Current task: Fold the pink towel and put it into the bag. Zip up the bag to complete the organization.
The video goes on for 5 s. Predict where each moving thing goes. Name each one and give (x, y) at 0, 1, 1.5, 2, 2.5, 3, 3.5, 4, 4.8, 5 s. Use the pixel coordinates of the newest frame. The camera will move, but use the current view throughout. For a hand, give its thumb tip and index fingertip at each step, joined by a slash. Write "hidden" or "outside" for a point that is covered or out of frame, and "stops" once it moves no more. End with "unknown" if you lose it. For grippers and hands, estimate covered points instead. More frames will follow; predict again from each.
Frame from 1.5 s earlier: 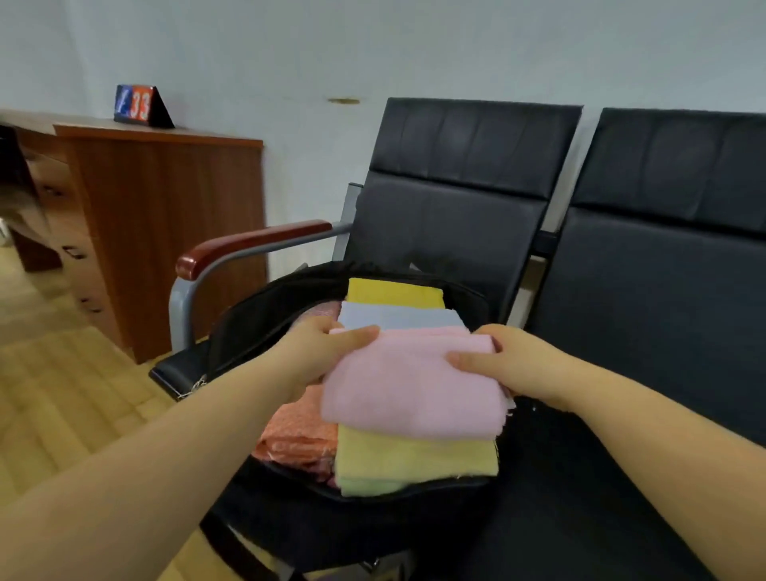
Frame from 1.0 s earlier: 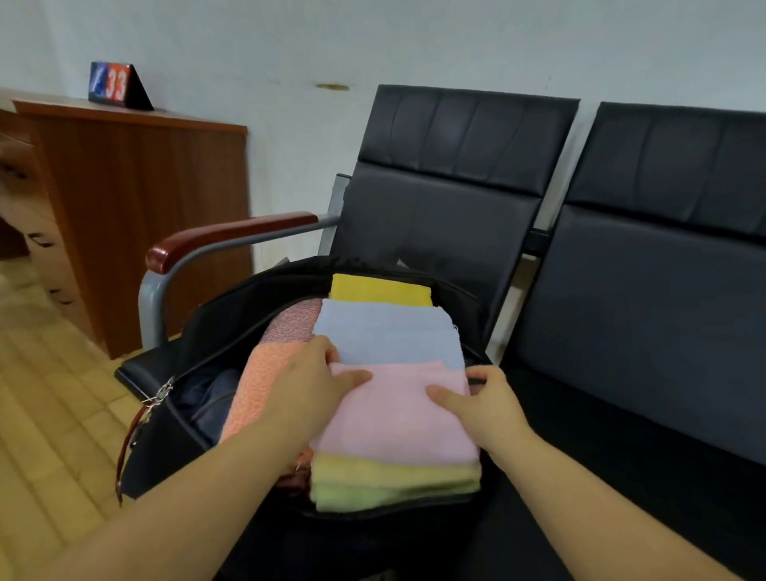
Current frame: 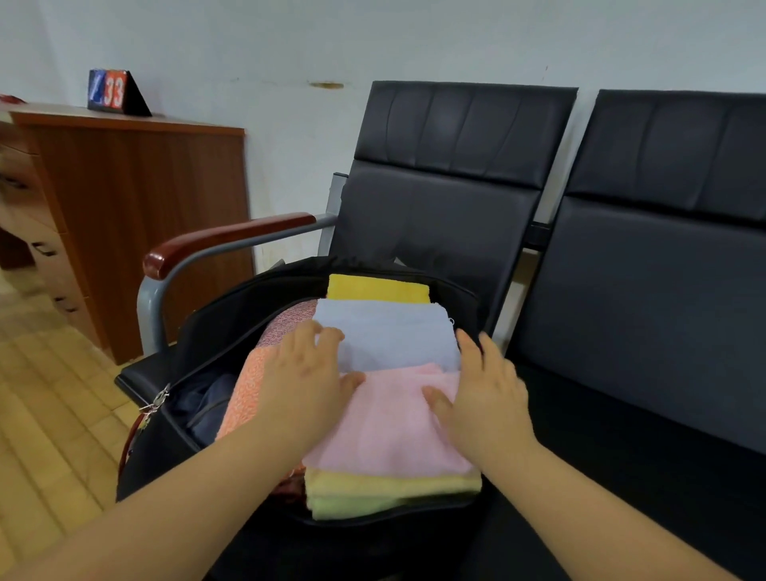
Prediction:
black duffel bag: (314, 425) (314, 425) (360, 347) (354, 349) (332, 331) (334, 360) (340, 348) (324, 395) (334, 436) (333, 430)
left hand: (360, 362)/(337, 337) (309, 301)/(307, 300) (296, 286)/(307, 262) (305, 263)/(308, 253) (299, 225)/(293, 242) (358, 289)/(355, 278) (284, 280)/(296, 268) (248, 358)/(287, 334) (278, 528)/(284, 540) (283, 576)/(290, 568)
right hand: (425, 377)/(461, 323) (452, 311)/(457, 303) (444, 303)/(442, 270) (474, 323)/(465, 306) (472, 263)/(480, 268) (453, 286)/(454, 283) (472, 257)/(475, 259) (527, 347)/(530, 336) (456, 520)/(429, 487) outside/(368, 564)

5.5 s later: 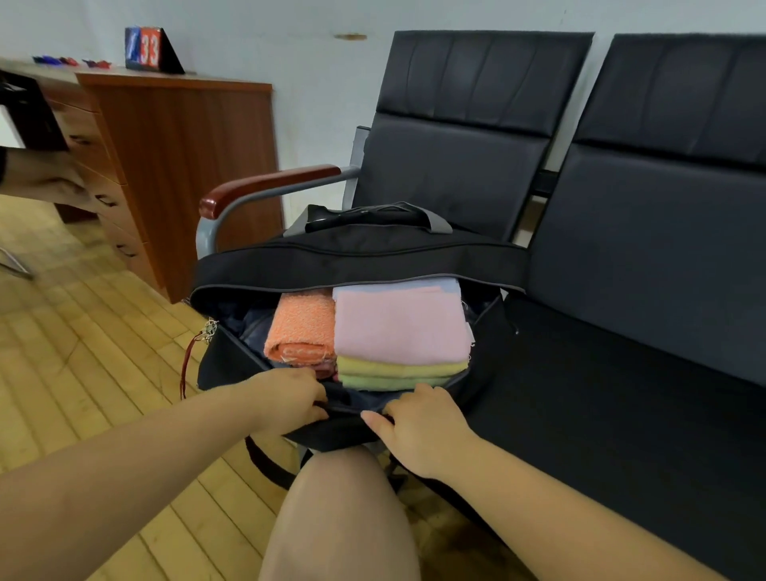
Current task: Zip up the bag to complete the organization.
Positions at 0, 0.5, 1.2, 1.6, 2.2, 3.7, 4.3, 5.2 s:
black duffel bag: (357, 333) (358, 328) (356, 298) (351, 290) (352, 306) (362, 302) (358, 306) (326, 271)
left hand: (332, 408)/(327, 403) (308, 378)/(306, 375) (292, 247)/(282, 253) (316, 252)/(304, 251) (356, 280)/(357, 264) (270, 240)/(250, 245) (219, 289)/(212, 297) (194, 183)/(184, 207)
right hand: (366, 415)/(383, 414) (431, 351)/(455, 360) (449, 239)/(461, 251) (368, 253)/(384, 235) (367, 274)/(384, 252) (256, 258)/(267, 223) (272, 258)/(287, 253) (175, 218)/(181, 179)

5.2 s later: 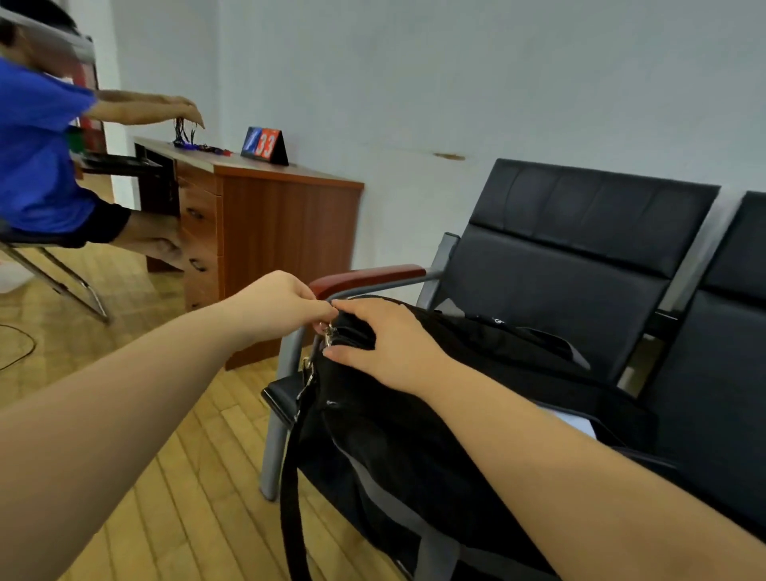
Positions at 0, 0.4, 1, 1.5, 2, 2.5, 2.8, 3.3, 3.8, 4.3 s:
black duffel bag: (473, 431) (472, 439) (482, 447) (488, 453) (485, 460) (482, 459) (505, 456) (494, 434) (531, 426) (530, 416)
left hand: (341, 306)/(325, 329) (366, 319)/(351, 337) (336, 287)/(342, 320) (321, 348)/(314, 367) (350, 331)/(340, 327) (434, 362)/(431, 352) (502, 389)/(489, 368) (679, 450)/(656, 415) (690, 424)/(672, 419) (673, 392)/(660, 390)
right hand: (322, 346)/(329, 301) (329, 341)/(347, 343) (349, 360)/(347, 354) (390, 349)/(387, 344) (481, 365)/(477, 358) (517, 370)/(520, 367) (603, 406)/(609, 402) (677, 429)/(676, 424) (694, 436)/(691, 433) (688, 437)/(677, 436)

